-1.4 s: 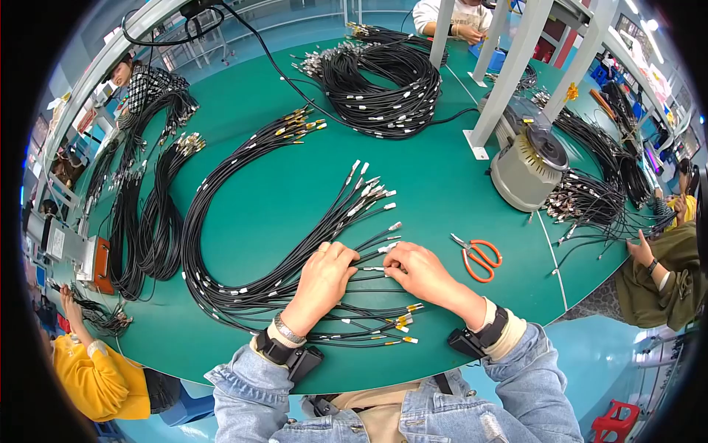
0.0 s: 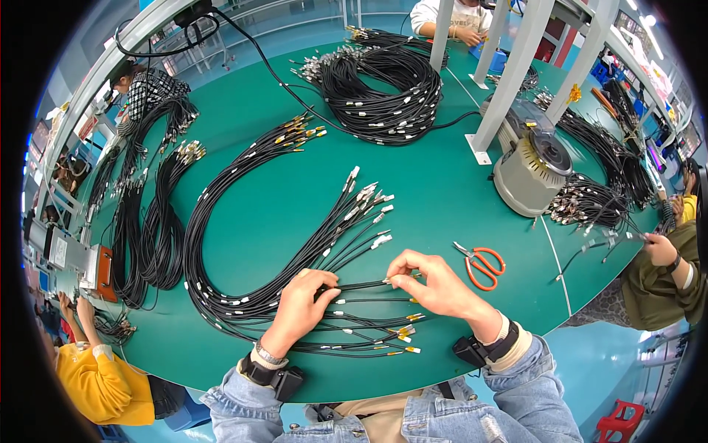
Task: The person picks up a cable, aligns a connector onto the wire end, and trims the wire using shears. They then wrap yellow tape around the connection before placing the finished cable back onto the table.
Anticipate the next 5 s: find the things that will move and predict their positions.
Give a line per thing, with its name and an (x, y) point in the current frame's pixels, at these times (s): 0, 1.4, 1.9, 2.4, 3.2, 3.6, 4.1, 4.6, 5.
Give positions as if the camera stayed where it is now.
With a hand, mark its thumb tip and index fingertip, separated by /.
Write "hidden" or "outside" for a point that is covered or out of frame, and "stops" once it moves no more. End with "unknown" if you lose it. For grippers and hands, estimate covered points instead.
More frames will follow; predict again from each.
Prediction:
orange-handled shears: (481, 266) (448, 312) (420, 355) stops
black cable with connector: (363, 285) (381, 339) (376, 345) stops
left hand: (338, 290)/(335, 283) (381, 344)/(366, 336) (382, 350)/(368, 342) stops
right hand: (395, 279)/(395, 276) (450, 317)/(438, 287) (415, 365)/(405, 335) (417, 361)/(407, 336) stops

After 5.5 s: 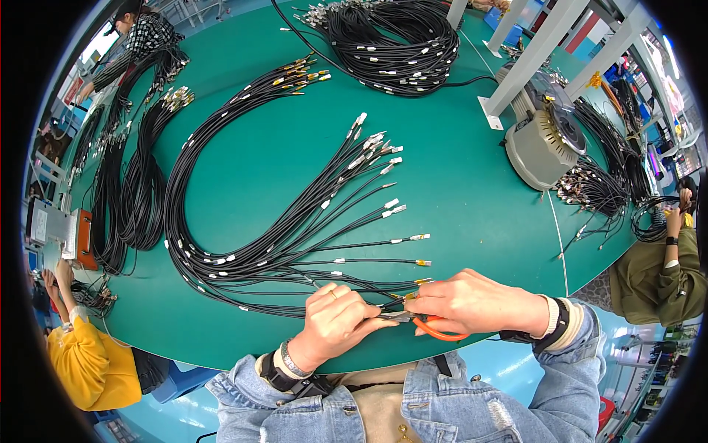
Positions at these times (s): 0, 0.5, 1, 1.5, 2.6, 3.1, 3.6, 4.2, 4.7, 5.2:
orange-handled shears: (431, 323) (468, 247) (483, 224) (490, 223) stops
black cable with connector: (382, 315) (386, 306) (389, 253) (361, 258) (388, 257) (384, 260) (386, 261) (397, 258) (386, 259) (384, 259)
yellow tape piece: hidden hidden hidden hidden (432, 251) (391, 262) stops
left hand: (393, 323)/(371, 317) (388, 310)/(370, 305) (377, 260)/(383, 247) (356, 265)/(355, 252) (380, 266)/(380, 258) (381, 268)/(379, 260) (381, 269)/(381, 262) (381, 270)/(387, 258) (377, 268)/(382, 253) (378, 267)/(381, 254)
right hand: (424, 327)/(415, 311) (462, 246)/(458, 222) (487, 223)/(488, 213) (568, 153)/(561, 154) (437, 253)/(438, 255) (393, 272)/(395, 272) (394, 269)/(395, 271) (394, 265)/(395, 271) (398, 277)/(390, 258) (393, 279)/(391, 266)

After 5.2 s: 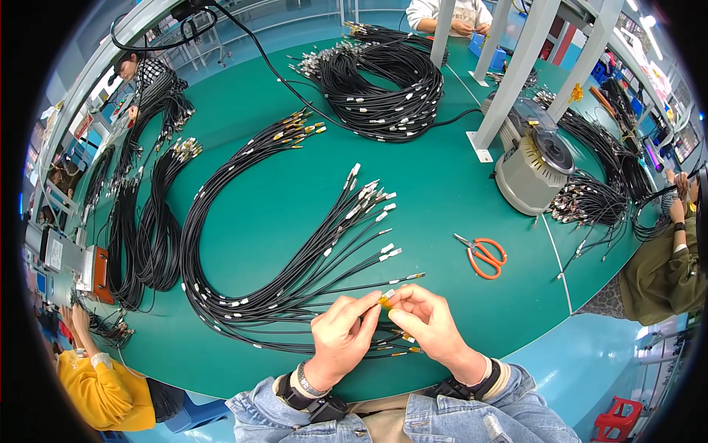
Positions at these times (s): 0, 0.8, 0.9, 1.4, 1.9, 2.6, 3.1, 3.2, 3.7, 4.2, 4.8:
black cable with connector: (381, 299) (379, 301) (380, 301) (377, 304) (378, 305) (378, 313) (375, 310) (379, 311) (382, 308) (388, 309) (403, 300)
yellow tape piece: (385, 302) (385, 303) (385, 304) (384, 303) (383, 304) (383, 310) (380, 307) (382, 308) (384, 306) (391, 307) (417, 300)
left hand: (376, 307)/(377, 295) (375, 307)/(373, 302) (375, 306)/(373, 301) (373, 307)/(371, 308) (373, 307)/(372, 310) (371, 309)/(378, 328) (371, 309)/(378, 328) (373, 309)/(382, 326) (383, 312)/(380, 305) (386, 315)/(387, 316) (386, 314)/(383, 309)
right hand: (390, 316)/(388, 304) (388, 315)/(388, 311) (388, 315)/(388, 312) (388, 312)/(387, 309) (387, 313)/(388, 309) (383, 312)/(382, 305) (389, 307)/(381, 300) (393, 304)/(385, 298) (396, 303)/(386, 298) (397, 306)/(385, 306) (436, 308)/(428, 307)

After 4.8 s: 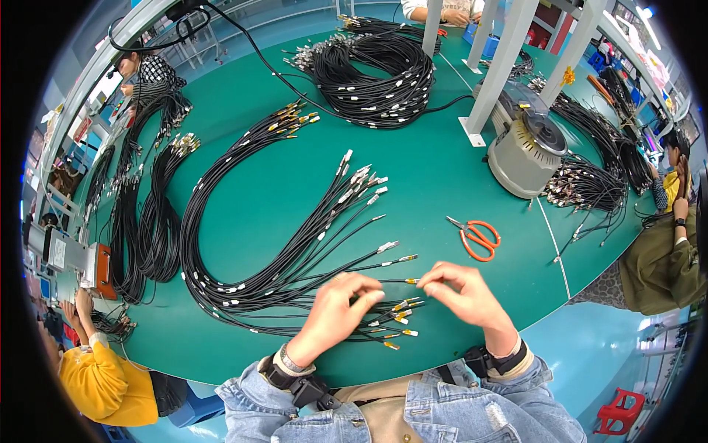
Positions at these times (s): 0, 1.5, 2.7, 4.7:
black cable with connector: (376, 251) (377, 269) (378, 280) (375, 280)
left hand: (379, 296)/(377, 291) (371, 279)/(366, 273) (369, 289)/(366, 284) unknown
right hand: (429, 289)/(422, 289) (459, 207)/(453, 205) (541, 150)/(533, 153) (385, 288)/(390, 290)

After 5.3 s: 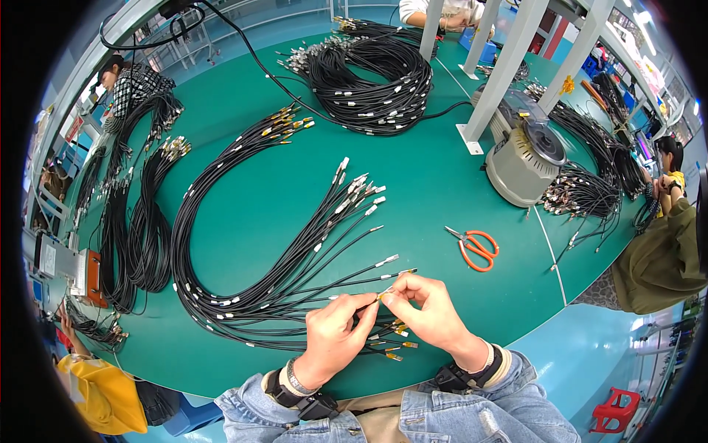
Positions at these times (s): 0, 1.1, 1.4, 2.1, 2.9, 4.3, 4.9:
yellow tape piece: (382, 297) (381, 297) (380, 296) (380, 298) (377, 303) (379, 306) (396, 299)
left hand: (373, 305)/(373, 297) (369, 302)/(372, 290) (369, 303)/(368, 294) (369, 306)/(367, 307) (364, 308)/(372, 318) (374, 313)/(377, 315) (375, 311)/(380, 313)

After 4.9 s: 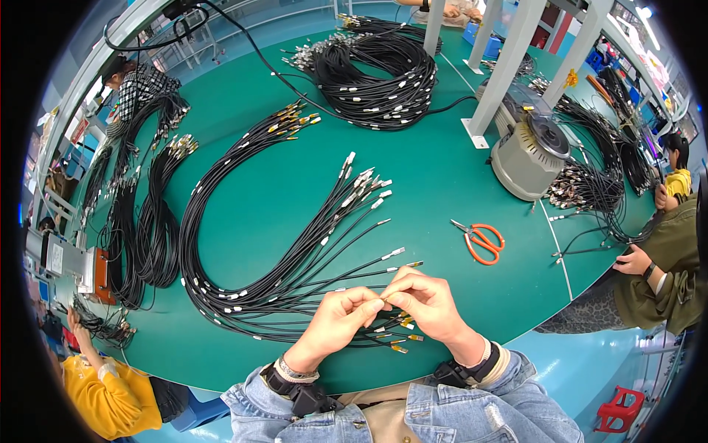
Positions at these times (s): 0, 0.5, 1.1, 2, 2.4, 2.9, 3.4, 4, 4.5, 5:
black cable with connector: (384, 299) (393, 286) (397, 286) (397, 286) (397, 286) (397, 286) (397, 286) hidden hidden hidden
black cable with connector: (379, 259) (379, 259) (383, 262) (386, 273) (393, 279) (385, 276) (381, 279) (388, 277) (391, 283) (393, 286)
yellow tape piece: (401, 291) (413, 287) (415, 286) (415, 286) (415, 286) (415, 286) (415, 286) hidden hidden hidden
yellow tape piece: hidden hidden hidden hidden hidden hidden (523, 138) (405, 287) (395, 286) (396, 287)
left hand: (380, 304)/(385, 306) (367, 275)/(365, 266) (374, 273)/(371, 266) (369, 289)/(367, 288) (384, 284)/(381, 278) (377, 286)/(374, 281) (375, 287)/(371, 278) (382, 288)/(381, 282) (384, 294)/(383, 287) (385, 294)/(386, 290)
right hand: (393, 298)/(385, 296) (423, 292)/(421, 290) (428, 255)/(423, 255) (407, 265)/(407, 267) (409, 265)/(407, 271) (535, 160)/(529, 161) (530, 138)/(529, 144) (408, 291)/(408, 292) (397, 292)/(401, 295) (398, 292)/(402, 295)

